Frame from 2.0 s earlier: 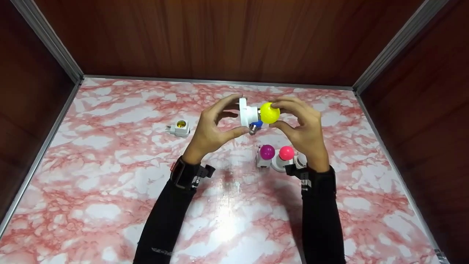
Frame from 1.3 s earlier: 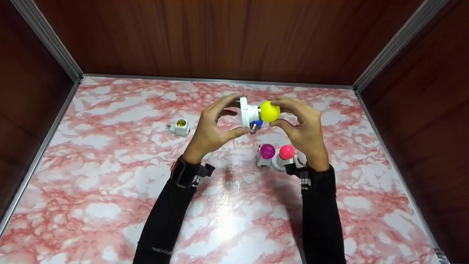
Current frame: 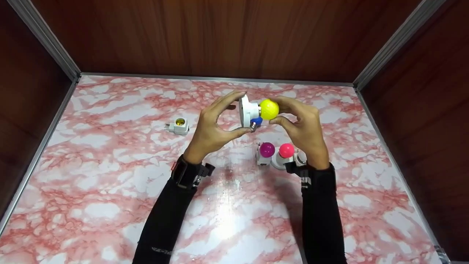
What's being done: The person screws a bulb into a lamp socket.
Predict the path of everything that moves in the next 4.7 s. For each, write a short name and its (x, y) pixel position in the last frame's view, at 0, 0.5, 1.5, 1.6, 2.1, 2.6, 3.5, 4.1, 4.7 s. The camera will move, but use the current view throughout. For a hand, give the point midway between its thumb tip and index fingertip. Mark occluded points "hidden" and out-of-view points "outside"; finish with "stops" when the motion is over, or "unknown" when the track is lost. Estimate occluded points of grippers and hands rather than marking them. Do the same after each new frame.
yellow light bulb: (268, 109) (270, 110) (270, 110) (270, 110) (270, 107) (269, 109) (249, 140) (246, 145) (245, 149)
round white lamp socket: (247, 111) (249, 112) (248, 112) (249, 112) (247, 110) (246, 115) (242, 150) (243, 155) (244, 159)
left hand: (251, 109) (252, 109) (252, 110) (252, 110) (250, 109) (250, 112) (240, 146) (241, 151) (240, 155)
right hand: (274, 108) (274, 109) (273, 109) (274, 108) (280, 106) (280, 107) (254, 137) (252, 142) (252, 145)

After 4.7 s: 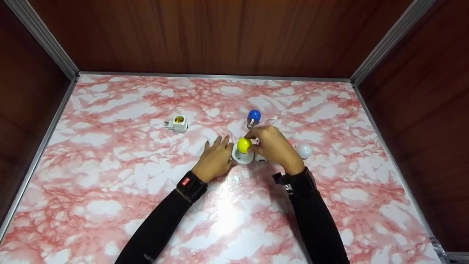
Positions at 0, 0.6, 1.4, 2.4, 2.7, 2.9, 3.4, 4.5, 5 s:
blue light bulb: (254, 117) (254, 117) (254, 117) (250, 115) (250, 116) (251, 114) (262, 106) (275, 99) (271, 100)
white plug-in socket adapter: (178, 124) (178, 124) (178, 124) (183, 122) (183, 121) (183, 122) (190, 117) (210, 112) (222, 110)
left hand: (238, 151) (238, 151) (233, 145) (186, 120) (186, 121) (187, 120) (197, 116) (215, 111) (227, 107)
right hand: (250, 141) (250, 141) (257, 128) (254, 112) (254, 113) (255, 112) (264, 104) (281, 98) (276, 98)

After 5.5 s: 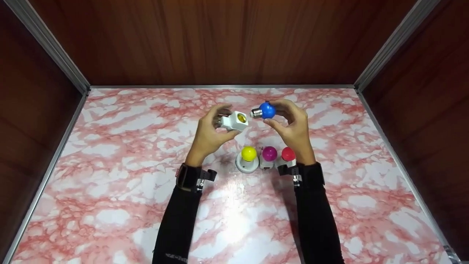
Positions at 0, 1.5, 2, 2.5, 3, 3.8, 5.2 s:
blue light bulb: (266, 111) (256, 115) stops
right hand: (271, 109) (261, 115) (262, 115) (263, 116) (262, 114) (261, 115) (261, 118)

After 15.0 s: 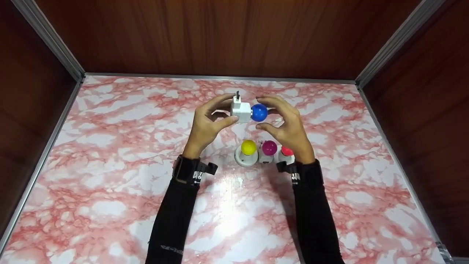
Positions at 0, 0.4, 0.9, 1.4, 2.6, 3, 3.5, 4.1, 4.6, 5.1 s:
blue light bulb: (259, 112) (260, 113) (259, 113) (260, 113) (260, 113) (259, 110) (258, 107) (252, 108) (235, 123) (228, 142)
white plug-in socket adapter: (240, 111) (241, 111) (241, 111) (242, 112) (241, 111) (240, 110) (239, 107) (237, 113) (226, 131) (226, 153)
left hand: (239, 104) (239, 104) (240, 104) (240, 105) (240, 104) (238, 102) (236, 101) (237, 110) (227, 128) (226, 148)
right hand: (261, 111) (261, 112) (262, 112) (262, 111) (262, 110) (262, 109) (264, 106) (259, 105) (243, 120) (234, 138)

